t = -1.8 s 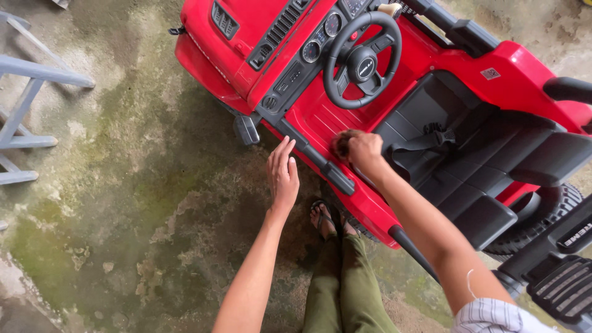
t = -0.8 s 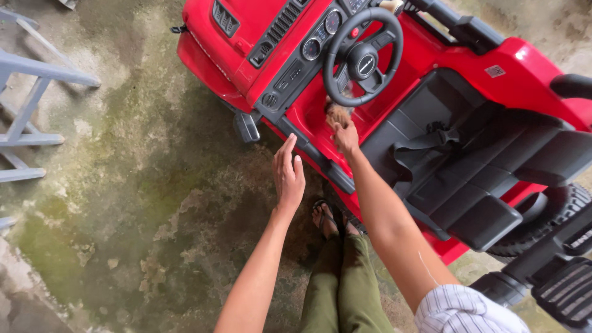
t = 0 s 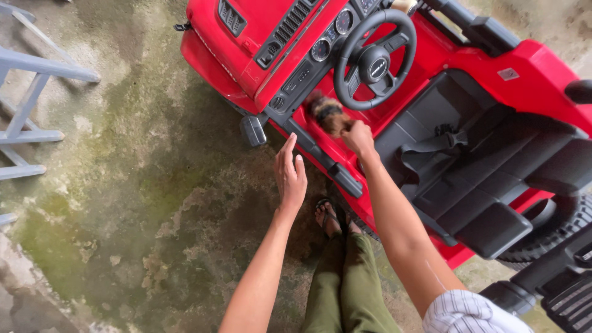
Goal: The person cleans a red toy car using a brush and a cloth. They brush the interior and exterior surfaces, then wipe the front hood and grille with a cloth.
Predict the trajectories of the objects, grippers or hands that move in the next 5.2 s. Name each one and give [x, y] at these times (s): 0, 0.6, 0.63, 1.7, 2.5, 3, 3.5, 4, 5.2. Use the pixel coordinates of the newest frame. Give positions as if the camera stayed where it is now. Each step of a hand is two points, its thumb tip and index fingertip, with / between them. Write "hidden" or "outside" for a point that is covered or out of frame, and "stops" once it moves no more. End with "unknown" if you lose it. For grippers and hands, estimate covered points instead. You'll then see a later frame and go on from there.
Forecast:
striped feather duster brush: [329, 116] [341, 120] [334, 126] [321, 147] [333, 105] [332, 115] [318, 129] [312, 136] [342, 88]
left hand: [298, 157]/[294, 136] [301, 157]/[296, 136] [301, 156]/[296, 135] [296, 166]/[288, 147] [295, 174]/[287, 155] [294, 177]/[287, 158] [293, 174]/[286, 155] [293, 178]/[286, 159] [300, 175]/[293, 155]
right hand: [340, 133]/[343, 126] [341, 137]/[344, 134] [337, 142]/[340, 139] [337, 171]/[332, 162] [332, 146]/[327, 146] [319, 161]/[317, 155] [309, 170]/[310, 160] [302, 174]/[303, 168] [344, 116]/[337, 123]

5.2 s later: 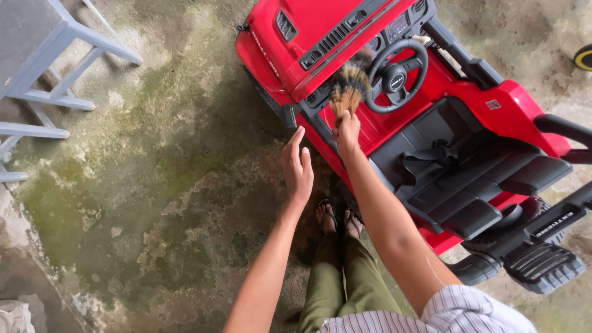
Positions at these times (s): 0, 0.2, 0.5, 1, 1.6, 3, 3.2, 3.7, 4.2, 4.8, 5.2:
striped feather duster brush: [350, 87] [332, 110] [345, 102] [352, 120] [364, 134] outside outside outside outside outside outside
left hand: [305, 149]/[303, 131] [307, 152]/[304, 133] [306, 151]/[304, 133] [305, 149]/[302, 130] [306, 161]/[308, 142] outside outside [298, 326]/[308, 327] [299, 313]/[308, 311] outside [222, 321]/[251, 309]
right hand: [347, 112]/[340, 117] [332, 135]/[324, 144] [337, 133]/[332, 138] [361, 161]/[352, 158] [372, 173]/[366, 178] outside outside outside outside outside outside/[253, 322]

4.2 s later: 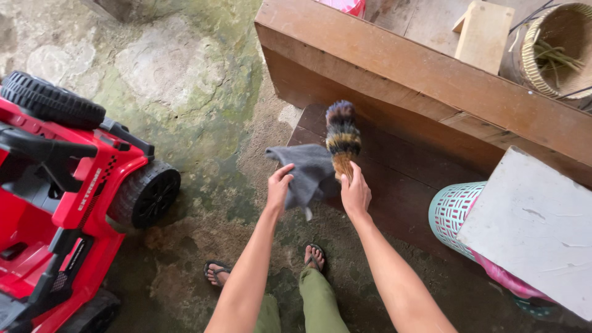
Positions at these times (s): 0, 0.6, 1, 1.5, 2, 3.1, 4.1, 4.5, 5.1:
striped feather duster brush: [342, 139] [357, 163] [357, 163] [357, 163] [357, 163] hidden hidden hidden hidden
grey cloth: [306, 172] [221, 248] outside outside hidden outside outside outside outside
left hand: [292, 177]/[293, 166] [243, 212]/[245, 201] [132, 331]/[88, 314] outside outside outside outside outside outside
right hand: [345, 175]/[354, 161] [313, 184]/[316, 174] [159, 277]/[171, 280] outside outside outside outside outside outside

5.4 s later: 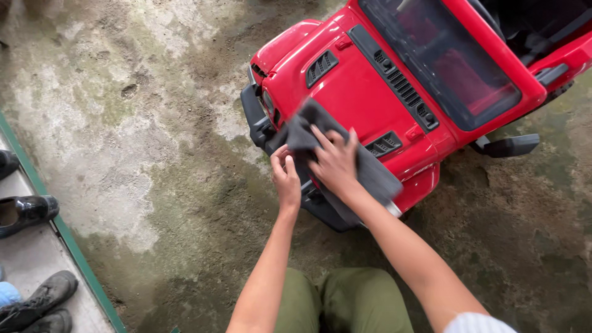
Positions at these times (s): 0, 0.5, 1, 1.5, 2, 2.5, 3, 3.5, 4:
grey cloth: [337, 157] [304, 115] [377, 117] [380, 146] [347, 148] [345, 74] [352, 88] [400, 125] [407, 140]
left hand: [287, 158]/[285, 148] [293, 148]/[286, 138] [330, 136]/[323, 125] [306, 122]/[299, 108] [302, 137]/[293, 85] [310, 133]/[285, 79] [310, 134]/[287, 81] [348, 141]/[343, 87] [347, 147]/[346, 88]
right hand: [310, 162]/[318, 153] [297, 116]/[306, 86] [353, 99]/[357, 75] [370, 138]/[376, 115] [324, 144]/[319, 123] [325, 56]/[326, 37] [345, 68]/[347, 46] [385, 106]/[390, 80] [404, 123]/[412, 96]

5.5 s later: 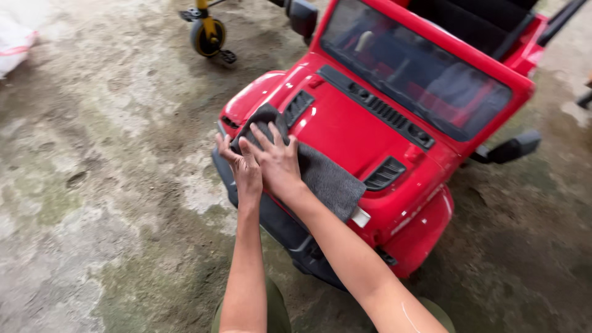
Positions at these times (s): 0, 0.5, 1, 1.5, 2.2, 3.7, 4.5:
grey cloth: [303, 166] [412, 190] [408, 205] [378, 228] [359, 176] [436, 204] [424, 219]
left hand: [244, 138]/[224, 131] [343, 147]/[338, 128] [344, 147]/[343, 132] [299, 150]/[301, 137] [296, 154]/[286, 130] [360, 157]/[366, 143] [365, 155]/[367, 140]
right hand: [254, 159]/[245, 135] [389, 149]/[396, 128] [394, 167]/[388, 145] [344, 198]/[329, 183] [342, 137]/[330, 116] [414, 166]/[408, 152] [389, 200]/[383, 178]

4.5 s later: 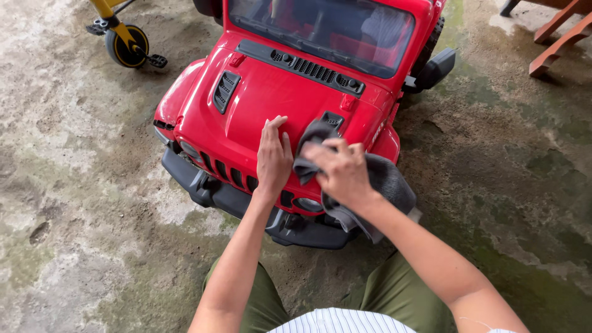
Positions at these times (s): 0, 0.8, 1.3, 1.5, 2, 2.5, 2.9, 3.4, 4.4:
grey cloth: [356, 178] [372, 153] [335, 183] [317, 172] [277, 186] [242, 167] [282, 209] [211, 218] [201, 203]
left hand: [285, 133]/[283, 118] [288, 132]/[288, 122] [216, 170]/[212, 156] [195, 178]/[190, 167] [179, 186]/[178, 177] [168, 187]/[164, 178] [176, 189]/[174, 181] [164, 203]/[163, 197] [180, 200]/[182, 191]
right hand: [321, 170]/[309, 150] [344, 138]/[347, 110] [287, 200]/[269, 168] [266, 181]/[244, 151] [241, 194]/[215, 182] [213, 185]/[191, 164] [260, 223]/[249, 209] [203, 217]/[173, 192] [200, 195]/[203, 171]

